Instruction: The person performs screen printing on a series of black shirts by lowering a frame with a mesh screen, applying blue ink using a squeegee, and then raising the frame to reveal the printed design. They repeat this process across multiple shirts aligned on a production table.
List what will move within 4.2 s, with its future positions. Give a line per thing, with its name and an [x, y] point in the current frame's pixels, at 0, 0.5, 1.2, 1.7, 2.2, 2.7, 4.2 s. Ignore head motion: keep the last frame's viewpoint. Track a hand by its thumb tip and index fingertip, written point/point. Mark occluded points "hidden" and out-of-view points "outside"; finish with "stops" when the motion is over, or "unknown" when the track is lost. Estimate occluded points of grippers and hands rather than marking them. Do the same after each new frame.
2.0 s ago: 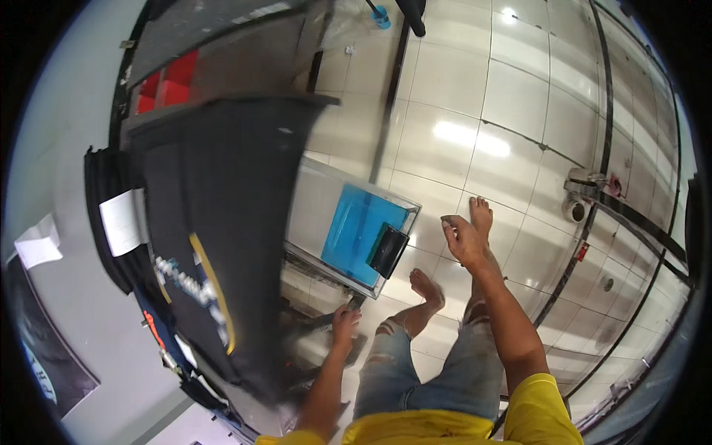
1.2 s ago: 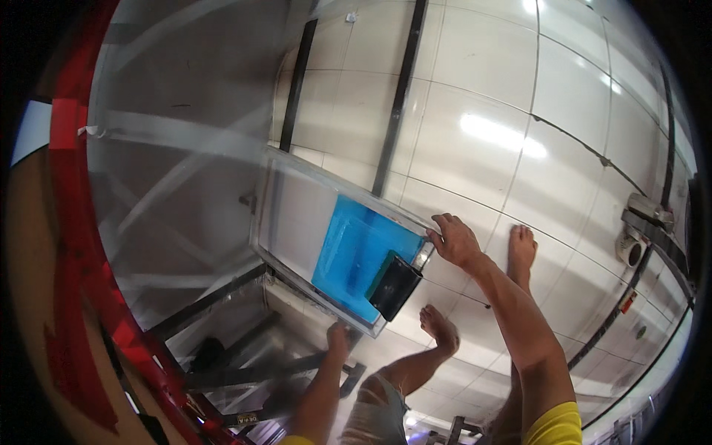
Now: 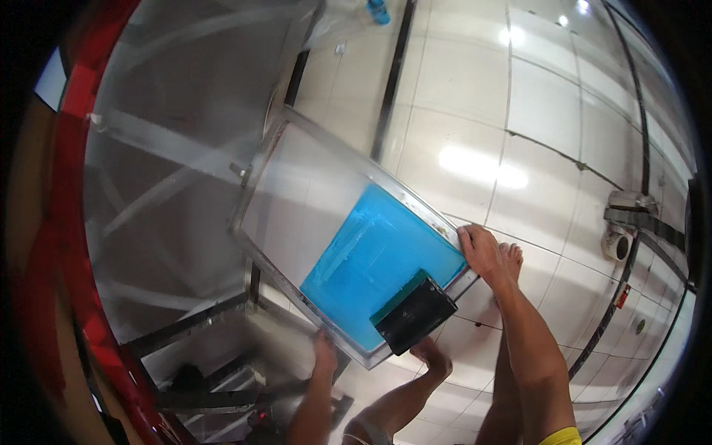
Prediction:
aluminum screen printing frame with blue mesh: [343, 234] [457, 222] [535, 346] outside hidden hidden hidden
black squeegee with green blade: [414, 313] [457, 366] outside outside hidden hidden hidden
left hand: [322, 328]/[326, 323] [344, 309]/[344, 300] [326, 438]/[316, 404] outside unknown
right hand: [461, 229]/[462, 231] [566, 332]/[555, 338] outside outside unknown

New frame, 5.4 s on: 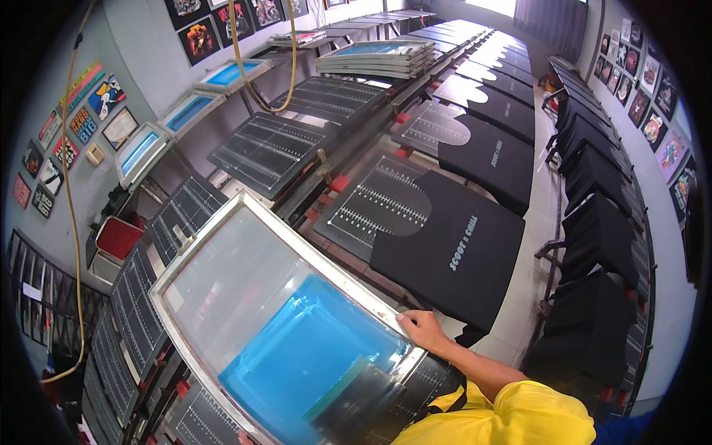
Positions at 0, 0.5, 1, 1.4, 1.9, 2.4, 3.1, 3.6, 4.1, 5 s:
aluminum screen printing frame with blue mesh: [284, 328] [286, 320] [315, 325] [358, 303] [435, 236] [440, 230] [430, 230] [428, 230] [426, 232] [437, 233]
black squeegee with green blade: [356, 406] [373, 403] [396, 400] [441, 370] [513, 281] [508, 272] [500, 272] [498, 273] [497, 278] [500, 261]
left hand: [240, 437]/[247, 428] [254, 434]/[252, 421] [271, 435]/[277, 419] [322, 427]/[320, 408] [439, 347]/[419, 350] [444, 324]/[423, 330] [434, 322]/[418, 324] [424, 330]/[412, 325] [421, 337]/[406, 335] [515, 286]/[517, 287]
right hand: [399, 318]/[399, 317] [417, 309]/[419, 315] [445, 305]/[447, 315] [475, 274]/[475, 286] [520, 204]/[518, 213] [513, 204]/[517, 213] [506, 205]/[505, 211] [507, 206]/[502, 208] [505, 209]/[502, 213] [517, 243]/[509, 237]

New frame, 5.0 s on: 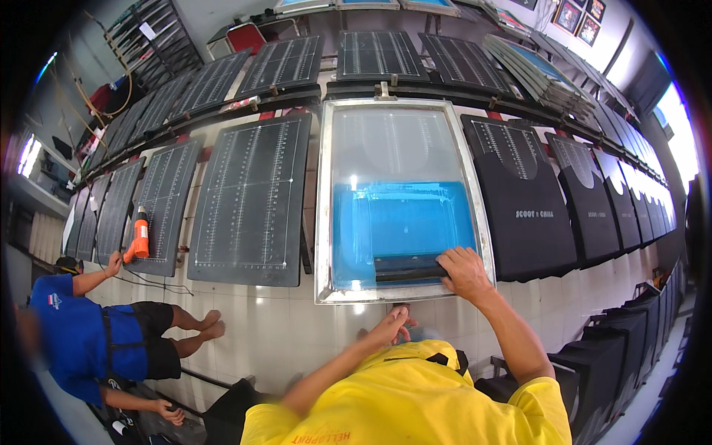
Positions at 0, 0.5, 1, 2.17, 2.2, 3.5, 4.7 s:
black squeegee with green blade: [412, 267] [411, 200] [411, 215] [409, 199] [410, 204] [411, 281] [414, 273]
left hand: [405, 307]/[411, 316] [401, 305]/[403, 325] [402, 306]/[402, 325] [400, 308]/[400, 328] [400, 308]/[400, 328] [304, 268]/[301, 264] [377, 300]/[384, 274]
right hand: [445, 278]/[440, 261] [441, 214]/[435, 197] [442, 226]/[438, 211] [437, 212]/[436, 199] [438, 216]/[437, 202] [490, 257]/[488, 251] [450, 296]/[441, 267]

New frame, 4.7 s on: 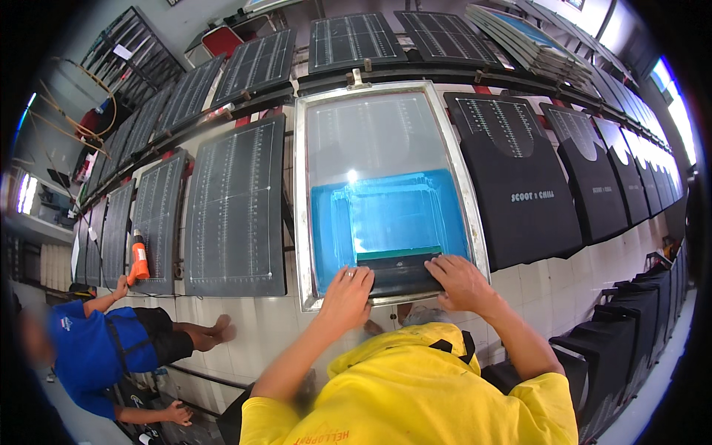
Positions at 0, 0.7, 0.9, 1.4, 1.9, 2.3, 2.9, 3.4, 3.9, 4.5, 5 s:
black squeegee with green blade: [400, 273] [403, 255] [402, 212] [388, 273] [378, 199] [410, 273] [395, 213] [383, 250] [390, 230] [393, 213] [384, 206]
left hand: [364, 303]/[369, 276] [370, 275]/[378, 252] [362, 229]/[370, 214] [347, 291]/[358, 270] [334, 210]/[345, 196] [374, 287]/[382, 270] [354, 225]/[361, 215] [344, 265]/[354, 247] [350, 242]/[356, 232] [353, 230]/[362, 210] [366, 204]/[362, 178]
right hand: [441, 293]/[429, 264] [446, 257]/[439, 244] [439, 216]/[435, 209] [428, 274]/[421, 264] [416, 200]/[412, 196] [452, 276]/[444, 260] [435, 214]/[429, 207] [424, 252]/[417, 244] [433, 237]/[425, 226] [431, 214]/[426, 207] [412, 212]/[408, 202]

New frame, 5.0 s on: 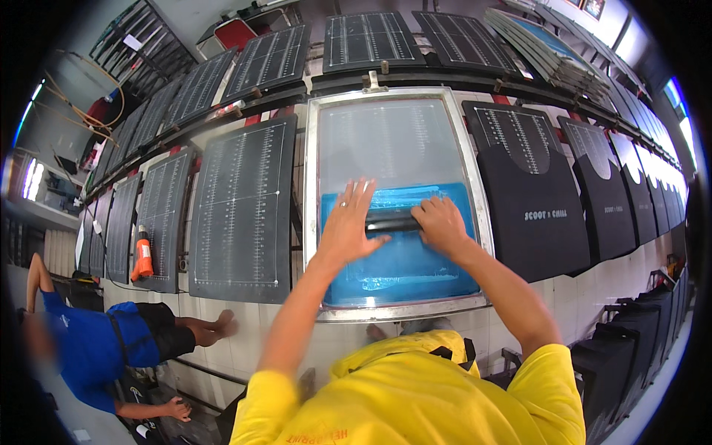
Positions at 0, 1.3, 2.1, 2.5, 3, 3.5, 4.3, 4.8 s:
black squeegee with green blade: [395, 219] [404, 216] [412, 296] [413, 295] [414, 296] [413, 292] [413, 220] [402, 288]
left hand: [377, 219]/[374, 193] [401, 320]/[399, 340] [389, 340]/[389, 341] [304, 288]/[303, 288] [303, 286]/[300, 287] [377, 316]/[389, 289] [372, 233]/[379, 216] [363, 302]/[373, 282]
right hand: [423, 227]/[420, 217] [434, 226]/[428, 211] [433, 315]/[438, 290] [494, 264]/[492, 256] [494, 265]/[495, 256] [450, 315]/[443, 282] [451, 226]/[448, 219] [445, 294]/[436, 279]

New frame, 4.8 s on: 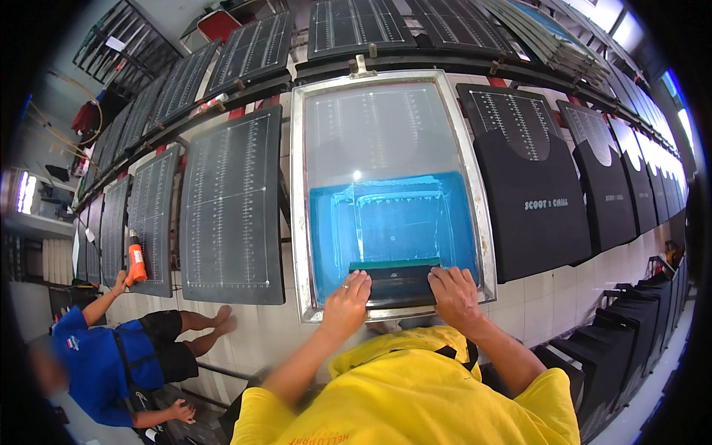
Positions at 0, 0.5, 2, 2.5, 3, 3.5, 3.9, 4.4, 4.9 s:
aluminum screen printing frame with blue mesh: [387, 187] [387, 187] [387, 187] [385, 184] [387, 184] [419, 176] [517, 183] [530, 177] [523, 172]
black squeegee with green blade: [397, 283] [396, 207] [407, 295] [402, 297] [400, 296] [433, 299] [528, 287] [543, 270] [539, 263]
left hand: [357, 298]/[368, 278] [351, 221]/[360, 208] [371, 323]/[379, 296] [296, 280]/[290, 271] [287, 267]/[291, 270] [305, 271]/[310, 272] [426, 267]/[423, 265] [463, 253]/[458, 253] [456, 245]/[451, 245]
right hand: [442, 289]/[433, 273] [437, 209]/[432, 202] [436, 322]/[439, 290] [487, 265]/[489, 252] [484, 254]/[484, 249] [513, 252]/[512, 245] [580, 251]/[579, 245] [586, 237]/[584, 232] [582, 230]/[579, 225]

